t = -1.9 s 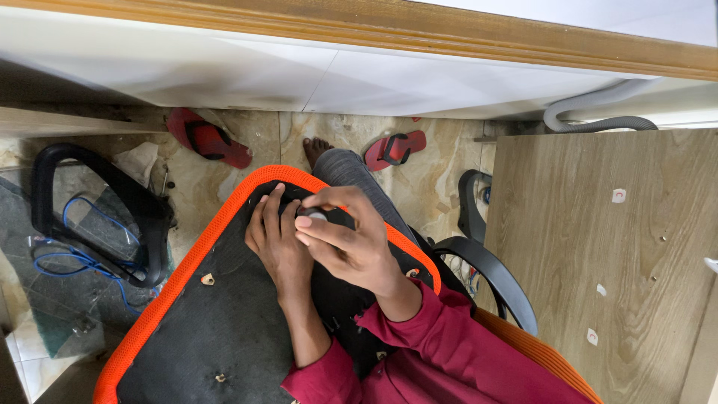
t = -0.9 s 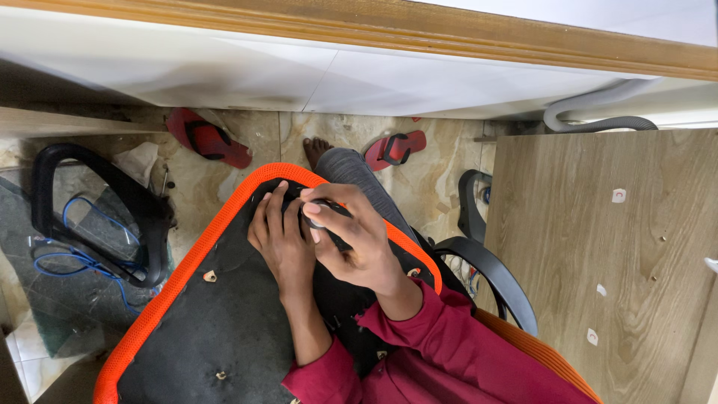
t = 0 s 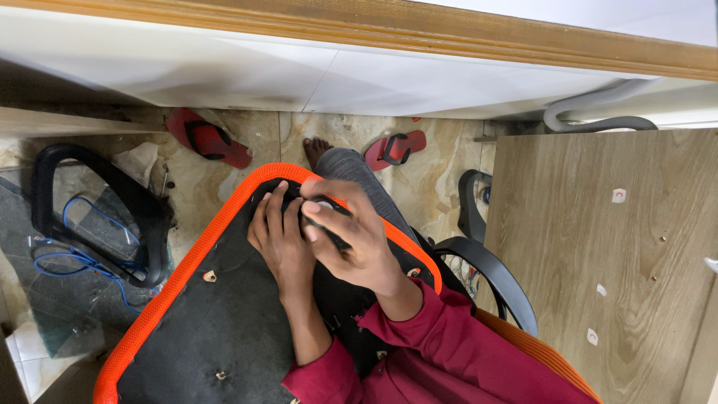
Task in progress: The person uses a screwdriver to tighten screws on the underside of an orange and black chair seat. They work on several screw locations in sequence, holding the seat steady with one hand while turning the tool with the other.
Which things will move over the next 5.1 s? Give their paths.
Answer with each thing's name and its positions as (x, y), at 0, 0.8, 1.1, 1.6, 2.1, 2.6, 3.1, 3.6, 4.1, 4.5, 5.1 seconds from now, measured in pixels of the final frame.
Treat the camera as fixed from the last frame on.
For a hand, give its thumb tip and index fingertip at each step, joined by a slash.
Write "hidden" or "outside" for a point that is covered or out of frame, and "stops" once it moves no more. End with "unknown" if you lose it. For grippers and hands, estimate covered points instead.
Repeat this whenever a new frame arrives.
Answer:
screwdriver with black handle and grey cap: (320, 211) (318, 214) (318, 215) (319, 215) (320, 212) (315, 210) (323, 209) (310, 215) (316, 215) (317, 214) (311, 223)
right hand: (309, 227)/(310, 205) (307, 229)/(305, 210) (309, 231)/(305, 212) (307, 230)/(307, 213) (302, 233)/(306, 208) (305, 234)/(307, 216) (307, 224)/(310, 208) (295, 238)/(302, 212) (304, 234)/(300, 219) (299, 230)/(304, 209) (294, 238)/(295, 223)

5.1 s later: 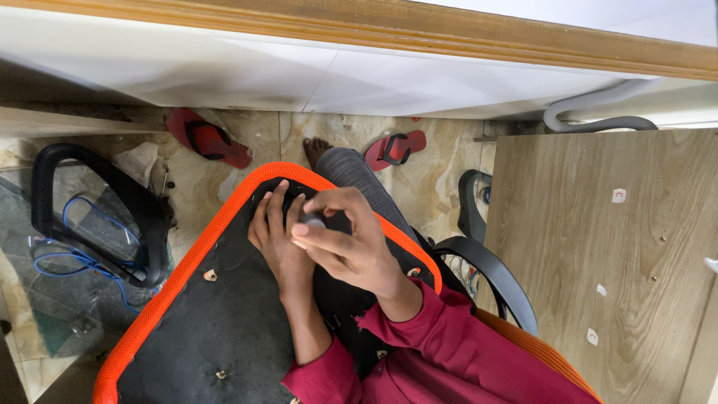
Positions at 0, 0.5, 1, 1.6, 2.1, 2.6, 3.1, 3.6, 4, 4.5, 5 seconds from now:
screwdriver with black handle and grey cap: (312, 222) (318, 215) (311, 224) (308, 224) (329, 204) (326, 217) (324, 207) (331, 214) (327, 212) (328, 211) (316, 224)
right hand: (295, 238)/(295, 223) (305, 233)/(303, 214) (287, 240)/(296, 220) (289, 247)/(290, 227) (314, 221)/(320, 200) (310, 225)/(324, 201) (309, 233)/(318, 208) (330, 228)/(329, 201) (307, 234)/(319, 212) (317, 225)/(316, 202) (303, 232)/(312, 206)

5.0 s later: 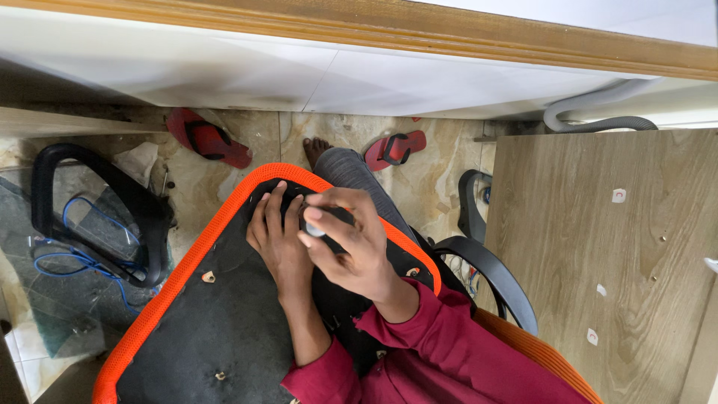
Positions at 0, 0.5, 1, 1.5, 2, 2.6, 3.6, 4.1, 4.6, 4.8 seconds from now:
screwdriver with black handle and grey cap: (315, 224) (316, 222) (321, 220) (319, 219) (323, 216) (314, 234) (327, 224) (341, 219) (357, 212) (351, 205)
orange and black chair seat: (264, 304) (263, 304) (264, 305) (264, 304) (265, 305) (272, 316) (287, 303) (300, 309) (296, 305) (286, 303)
left hand: (308, 215)/(299, 198) (307, 213)/(298, 199) (306, 212)/(298, 198) (310, 213)/(299, 198) (305, 211)/(299, 198) (310, 224)/(299, 207) (328, 208)/(318, 194) (331, 213)/(324, 202) (334, 209)/(329, 197) (326, 208)/(320, 195)
right hand: (303, 233)/(311, 207) (301, 236)/(313, 205) (313, 233)/(316, 208) (301, 234)/(307, 214) (314, 228)/(320, 204) (300, 258)/(308, 238) (307, 244)/(321, 226) (326, 242)/(344, 215) (353, 219)/(359, 203) (347, 223)/(356, 194)

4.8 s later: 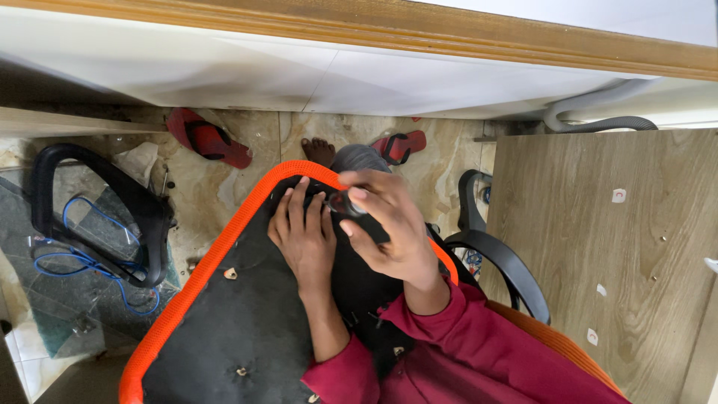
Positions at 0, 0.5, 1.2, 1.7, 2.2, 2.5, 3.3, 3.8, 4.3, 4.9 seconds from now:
screwdriver with black handle and grey cap: (350, 203) (330, 216) (330, 215) (323, 211) (313, 223) (306, 230) (299, 221) (329, 203) (302, 212) (288, 214)
orange and black chair seat: (285, 302) (276, 300) (276, 298) (277, 297) (277, 298) (275, 300) (273, 306) (276, 298) (268, 297) (263, 308)
left hand: (325, 207)/(319, 194) (321, 204)/(314, 194) (323, 205)/(315, 192) (325, 202)/(312, 190) (324, 203)/(315, 191) (318, 206)/(309, 194) (309, 206)/(298, 194) (318, 200)/(311, 190) (311, 201)/(296, 180) (301, 210)/(288, 198)
right hand: (347, 221)/(355, 193) (318, 227)/(331, 204) (316, 229)/(329, 205) (316, 222)/(314, 203) (305, 232)/(306, 215) (296, 237)/(291, 218) (305, 241)/(295, 224) (317, 216)/(326, 191) (311, 227)/(305, 216) (287, 238)/(279, 218)

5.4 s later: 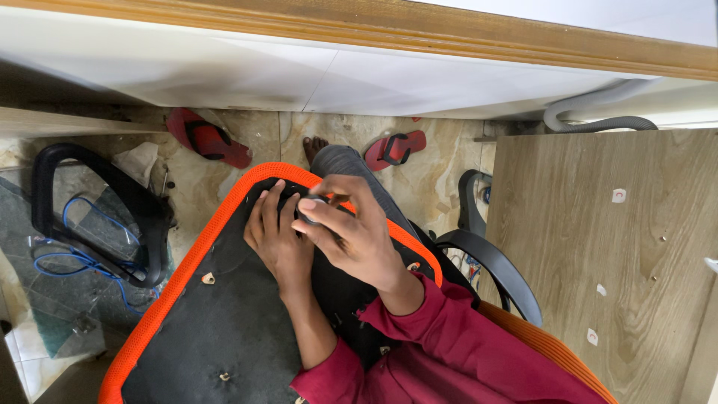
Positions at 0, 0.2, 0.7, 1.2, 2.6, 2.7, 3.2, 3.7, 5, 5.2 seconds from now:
right hand: (298, 221)/(305, 194) (307, 220)/(303, 194) (313, 216)/(316, 182) (309, 214)/(307, 182) (298, 224)/(304, 199) (301, 227)/(300, 204) (297, 228)/(303, 204) (304, 224)/(297, 197) (310, 215)/(305, 190) (301, 219)/(308, 186)

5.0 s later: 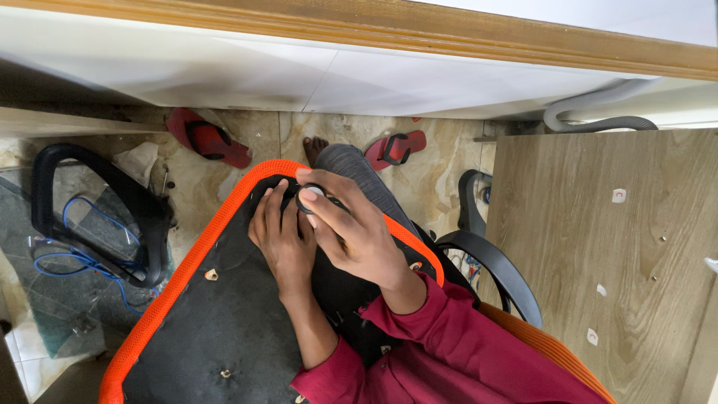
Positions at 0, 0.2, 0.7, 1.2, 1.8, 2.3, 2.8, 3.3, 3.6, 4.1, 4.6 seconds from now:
screwdriver with black handle and grey cap: (311, 198) (314, 199) (313, 203) (309, 199) (309, 202) (309, 200) (305, 212) (295, 209) (299, 206) (307, 206) (304, 212)
right hand: (311, 215)/(306, 190) (302, 218)/(308, 186) (303, 218)/(306, 193) (308, 223)/(309, 193) (301, 222)/(300, 192) (311, 214)/(303, 188) (294, 222)/(297, 196) (293, 225)/(285, 206) (300, 222)/(290, 200) (301, 220)/(298, 195) (292, 227)/(294, 200)

